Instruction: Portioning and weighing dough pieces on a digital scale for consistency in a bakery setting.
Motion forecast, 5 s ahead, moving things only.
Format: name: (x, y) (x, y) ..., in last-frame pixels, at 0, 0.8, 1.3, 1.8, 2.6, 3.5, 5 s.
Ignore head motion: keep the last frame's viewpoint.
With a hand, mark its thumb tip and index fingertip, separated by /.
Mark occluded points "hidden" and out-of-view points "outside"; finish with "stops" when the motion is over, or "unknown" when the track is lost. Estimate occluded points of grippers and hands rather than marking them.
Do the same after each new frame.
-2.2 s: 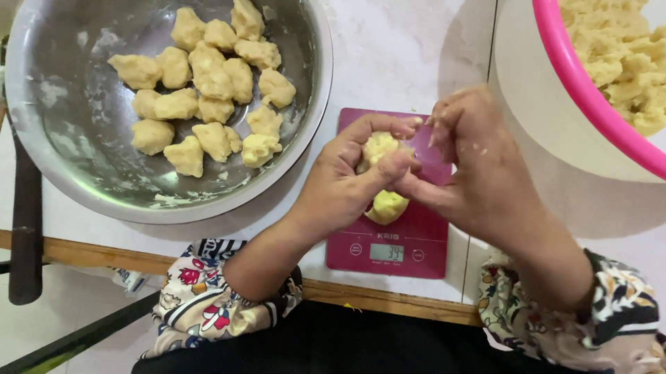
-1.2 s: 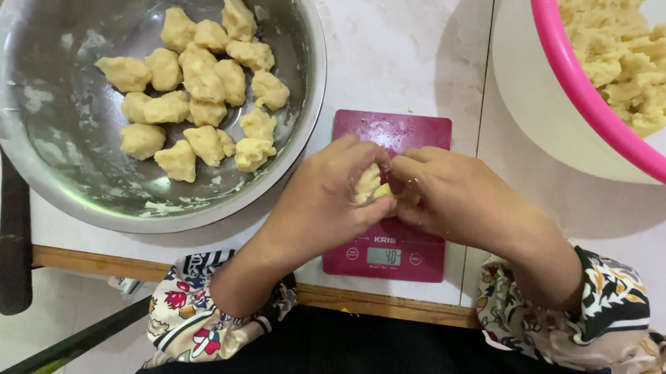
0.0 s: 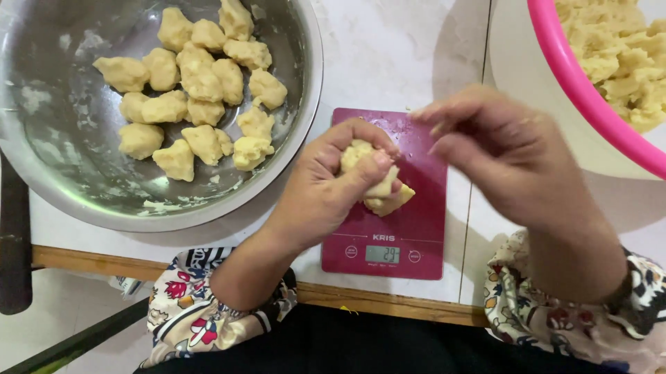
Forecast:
yellow dough portion: (390, 199) (390, 199) (390, 199) (388, 194) (250, 52) (216, 130) (216, 130)
yellow dough lump: (366, 166) (338, 159) (353, 146) (332, 150) (385, 289) (385, 153) (341, 141)
left hand: (389, 159)/(394, 154) (357, 146)/(361, 143) (383, 159)/(373, 125) (362, 163)/(352, 131) (382, 329)/(406, 310) (403, 161)/(399, 131) (360, 152)/(367, 115)
right hand: (443, 145)/(427, 123) (438, 166)/(440, 139) (410, 161)/(410, 127) (394, 197)/(372, 190) (197, 89)/(229, 91) (386, 178)/(371, 130) (440, 150)/(448, 183)

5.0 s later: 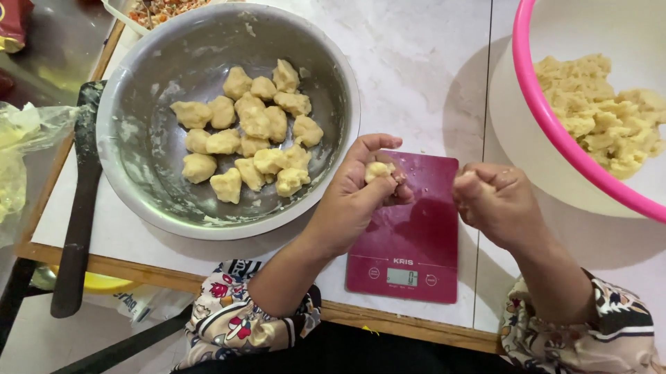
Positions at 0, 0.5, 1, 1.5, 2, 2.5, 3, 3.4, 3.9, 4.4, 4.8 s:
yellow dough lump: (380, 172) (371, 171) (369, 174) (376, 180) (388, 187) (400, 195) (411, 202) (382, 180) (377, 185) (368, 185) (367, 190)
yellow dough portion: hidden (407, 222) (418, 219) (418, 219) (416, 219) (421, 222) (419, 219) (416, 217) (416, 217) (417, 211) (499, 160)
left hand: (395, 181)/(401, 153) (383, 178)/(398, 160) (383, 180)/(393, 167) (392, 184)/(399, 180) (425, 247)/(416, 204) (415, 231)/(407, 221) (429, 202)/(441, 199) (396, 180)/(408, 175) (393, 197)/(401, 177) (385, 197)/(394, 177) (386, 204)/(399, 189)
right hand: (457, 183)/(464, 210) (408, 247)/(400, 214) unknown

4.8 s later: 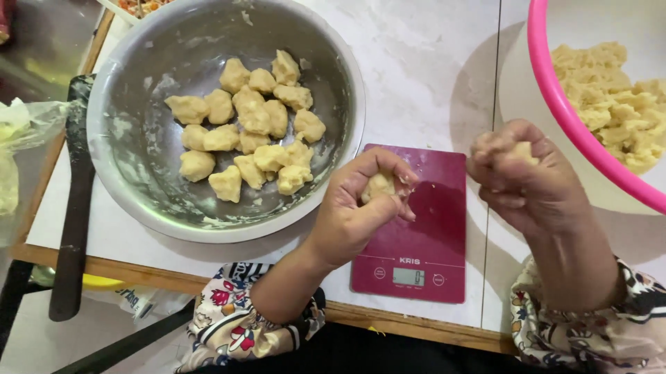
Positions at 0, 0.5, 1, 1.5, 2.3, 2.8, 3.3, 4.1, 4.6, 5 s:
yellow dough lump: (379, 188) (424, 270) (414, 224) (408, 209) (410, 219) (409, 212) (419, 210) hidden hidden hidden
yellow dough portion: (519, 155) (355, 91) (281, 134) stops
large handful of dough: hidden hidden hidden hidden outside outside (638, 117) (423, 232) (435, 225) (423, 205)
left hand: (399, 202)/(413, 187) (431, 294)/(454, 292) (437, 233)/(447, 236) (439, 221)/(439, 220) (442, 227)/(439, 225) (440, 220)/(440, 218) (426, 189)/(439, 192) (421, 212)/(406, 138) (464, 271)/(456, 195) (448, 227)/(447, 204)
right hand: (510, 168)/(495, 137) (355, 98)/(323, 75) (598, 50)/(613, 23) (599, 116)/(641, 101) (642, 114)/outside outside outside (402, 262)/(413, 184) (452, 196)/(446, 199) (437, 242)/(439, 168)

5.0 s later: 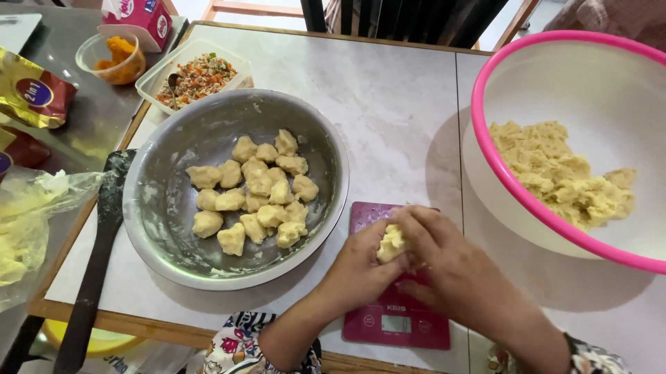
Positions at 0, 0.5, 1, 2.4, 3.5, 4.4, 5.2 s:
large handful of dough: (392, 243) (396, 251) (402, 257) (372, 242) (367, 237) (364, 237) (380, 253)
yellow dough portion: hidden hidden hidden (474, 234) (392, 269) (392, 269) (397, 244)
left hand: (413, 261)/(411, 242) (409, 257)/(402, 246) (414, 270)/(404, 265) (386, 231)/(386, 234) (384, 229)/(386, 231) (393, 238)/(386, 239) (395, 248)/(394, 225)
right hand: (408, 276)/(401, 213) (410, 280)/(406, 245) (430, 267)/(432, 264) (450, 239)/(464, 256) (474, 249)/(479, 226) (416, 292)/(401, 257) (402, 253)/(401, 243)

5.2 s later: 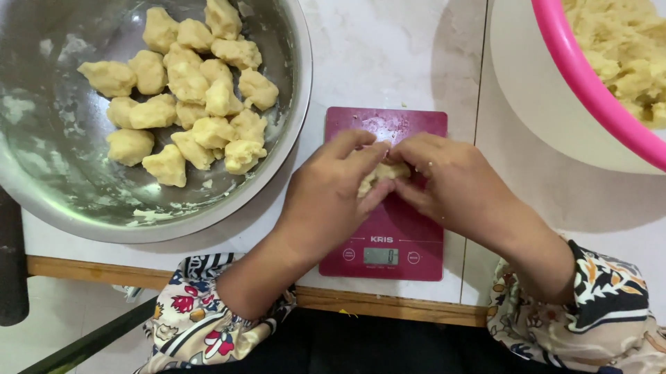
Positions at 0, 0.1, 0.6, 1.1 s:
large handful of dough: (366, 185) (369, 187) (363, 182) (359, 171)
yellow dough portion: (391, 171) (394, 172) (386, 163) (371, 203)
left hand: (388, 177)/(388, 145) (386, 180)/(386, 159) (393, 184)/(381, 149) (392, 169)/(400, 141)
right hand: (397, 181)/(397, 167) (399, 179)/(398, 169) (446, 145)/(451, 120) (381, 179)/(385, 164)

